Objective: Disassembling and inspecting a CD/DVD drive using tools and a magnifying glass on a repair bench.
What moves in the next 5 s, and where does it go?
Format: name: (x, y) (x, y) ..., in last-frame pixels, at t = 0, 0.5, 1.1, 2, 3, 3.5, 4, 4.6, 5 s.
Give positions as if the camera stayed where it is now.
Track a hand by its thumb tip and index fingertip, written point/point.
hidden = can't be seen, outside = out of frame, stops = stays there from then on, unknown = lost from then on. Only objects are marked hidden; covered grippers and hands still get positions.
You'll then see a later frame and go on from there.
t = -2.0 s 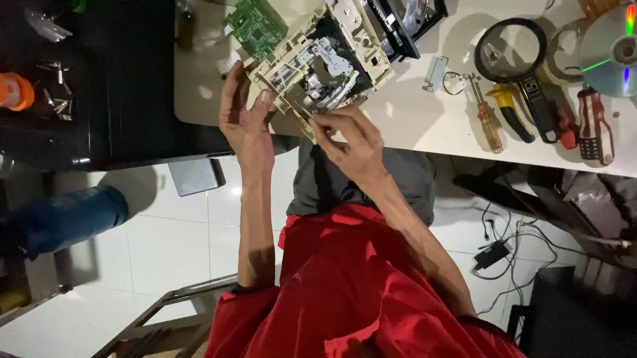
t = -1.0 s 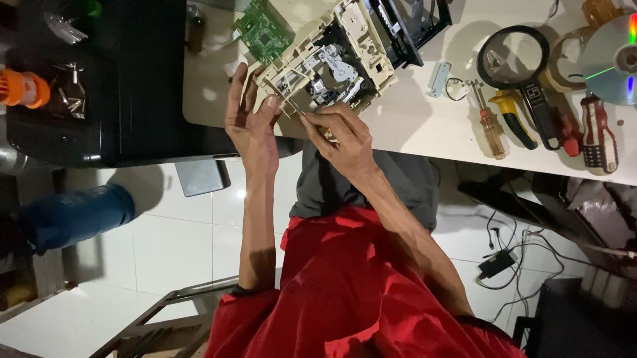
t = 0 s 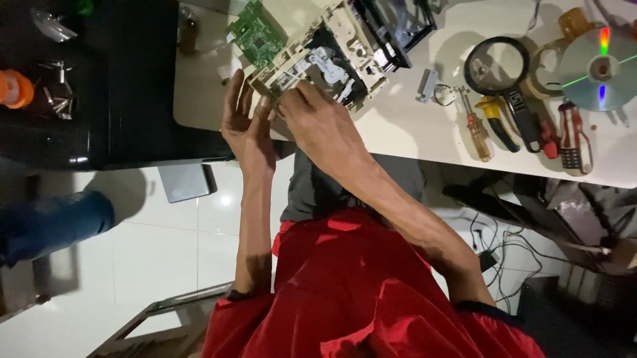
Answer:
opened CD/DVD drive mechanism with black tray: (333, 58) (333, 54) (333, 62) (331, 64) (352, 62) (348, 64) (350, 57) (344, 69) (344, 69)
left hand: (268, 96)/(239, 71) (274, 109)/(258, 84) (265, 107)/(270, 103) (286, 113)/(276, 112) (343, 108)/(338, 108) (295, 106)/(293, 90) (318, 107)/(296, 81) (270, 128)/(252, 106) outside
right hand: (289, 106)/(288, 102) (288, 113)/(279, 105) (289, 109)/(293, 108) (284, 108)/(287, 105) (379, 110)/(376, 104) outside outside (571, 138)/(573, 133) (556, 138)/(557, 128)

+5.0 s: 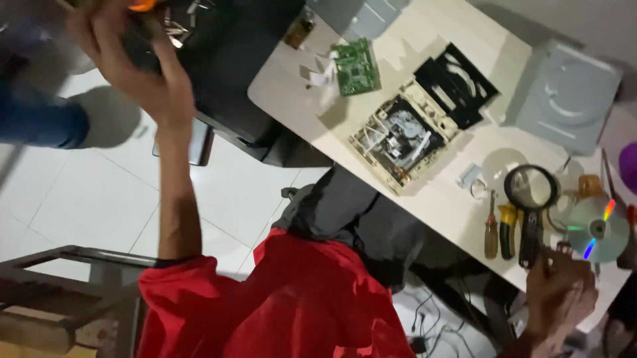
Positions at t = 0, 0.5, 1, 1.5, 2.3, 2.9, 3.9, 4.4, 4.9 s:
orange screwdriver bit holder: (142, 4) (172, 21) (166, 8) (419, 180) (445, 191) (442, 191) (442, 185) (447, 181) (448, 177)
small red and black screwdriver handle: hidden hidden hidden (510, 240) (488, 244) (509, 237) (515, 239) (512, 248) (487, 243)
left hand: (167, 26)/(133, 7) (175, 27)/outside (175, 11)/outside (421, 202)/(425, 163) (471, 215)/(481, 184) (476, 213)/(497, 166) (485, 214)/(502, 157) (493, 208)/(505, 152) (501, 207)/(506, 163)

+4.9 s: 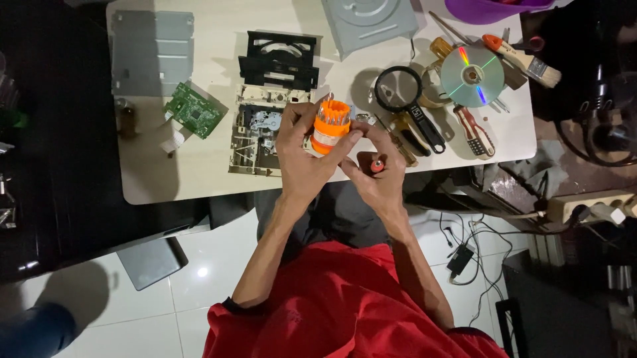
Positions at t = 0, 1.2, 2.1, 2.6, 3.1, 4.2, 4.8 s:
orange screwdriver bit holder: (329, 126) (342, 119) (337, 124) (331, 121) (330, 133) (137, 181) (140, 175)
small red and black screwdriver handle: (377, 166) (394, 150) (380, 144) (367, 136) (389, 114) (333, 147) (314, 157)
thin metal screwdriver bit: hidden hidden hidden hidden hidden (296, 145) (274, 162)
left hand: (356, 134)/(328, 96) (357, 136)/(333, 96) (351, 133)/(331, 107) (345, 132)/(323, 105) (349, 142)/(321, 116) (159, 176)/(115, 180) (262, 168)/(253, 156)
right hand: (347, 152)/(354, 122) (361, 126)/(361, 121) (360, 127)/(360, 128) (354, 122)/(352, 125) (374, 104)/(369, 102) (298, 149)/(302, 143) (277, 164)/(280, 155)

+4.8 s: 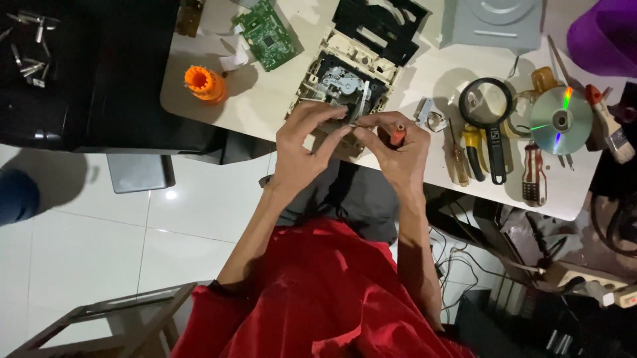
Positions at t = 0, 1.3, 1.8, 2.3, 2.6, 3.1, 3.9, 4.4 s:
small red and black screwdriver handle: (397, 136) (403, 135) (376, 123) (370, 125) (365, 127) (359, 121) (372, 120) (375, 117)
thin metal screwdriver bit: (352, 125) (362, 120) (355, 112) (357, 115) (355, 121) (346, 111) stops
left hand: (343, 127)/(344, 111) (364, 125)/(363, 116) (349, 112)/(352, 107) (346, 115)/(351, 111) (350, 118)/(354, 116) (339, 113)/(349, 103) (333, 120)/(335, 115) (336, 115)/(336, 115)
right hand: (355, 128)/(362, 120) (362, 129)/(372, 110) (381, 128)/(373, 93) (373, 129)/(368, 113) (374, 127)/(363, 113) (369, 122)/(360, 110) (365, 125)/(370, 106) (373, 118)/(368, 106)

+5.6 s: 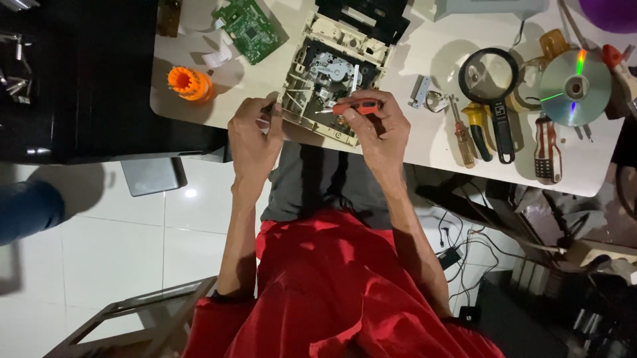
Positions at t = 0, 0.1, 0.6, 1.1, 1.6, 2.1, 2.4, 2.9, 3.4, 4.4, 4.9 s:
opened CD/DVD drive mechanism with black tray: (341, 62) (340, 63) (346, 56) (363, 73) (363, 68) (368, 68) (367, 69) stops
small red and black screwdriver handle: (356, 107) (356, 109) (360, 119) (360, 124) (345, 136) (341, 133) stops
left hand: (280, 106)/(277, 103) (277, 105)/(276, 102) (266, 92)/(273, 87) (285, 93)/(295, 80) (289, 92)/(295, 82) (295, 93)/(298, 83) (295, 94)/(298, 84) (296, 95)/(298, 84) (293, 96)/(303, 82) stops
right hand: (347, 114)/(354, 96) (349, 115)/(354, 98) (353, 123)/(359, 109) (353, 129)/(362, 109) (336, 142)/(348, 126) (329, 138)/(348, 127) (328, 138)/(346, 126) (327, 138)/(343, 123) (330, 135)/(344, 121) (322, 135)/(339, 127) (328, 136)/(338, 127)

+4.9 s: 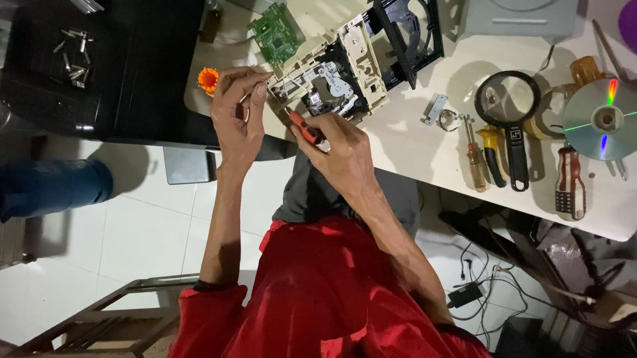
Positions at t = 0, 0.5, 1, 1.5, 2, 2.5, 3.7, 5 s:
orange screwdriver bit holder: (208, 80) (208, 80) (208, 80) (208, 80) (208, 80) (208, 80) (272, 88) (385, 84)
small red and black screwdriver handle: (305, 127) (351, 131) (344, 134) (336, 140) (341, 150) (327, 155) (366, 148) (411, 146)
thin metal screwdriver bit: (285, 108) (325, 115) (329, 124) (317, 129) (303, 134) (297, 149) (333, 133) hidden
left hand: (260, 86)/(271, 74) (255, 83)/(262, 81) (283, 110)/(272, 93) (310, 132)/(316, 130) (292, 126)/(295, 123) (298, 155)/(285, 128) (293, 100)/(271, 71) (394, 96)/(386, 55)
right hand: (297, 129)/(305, 120) (340, 136)/(350, 125) (347, 137)/(344, 125) (336, 142)/(335, 129) (332, 137)/(326, 131) (306, 152)/(296, 140) (343, 127)/(341, 128) (402, 108)/(398, 109)

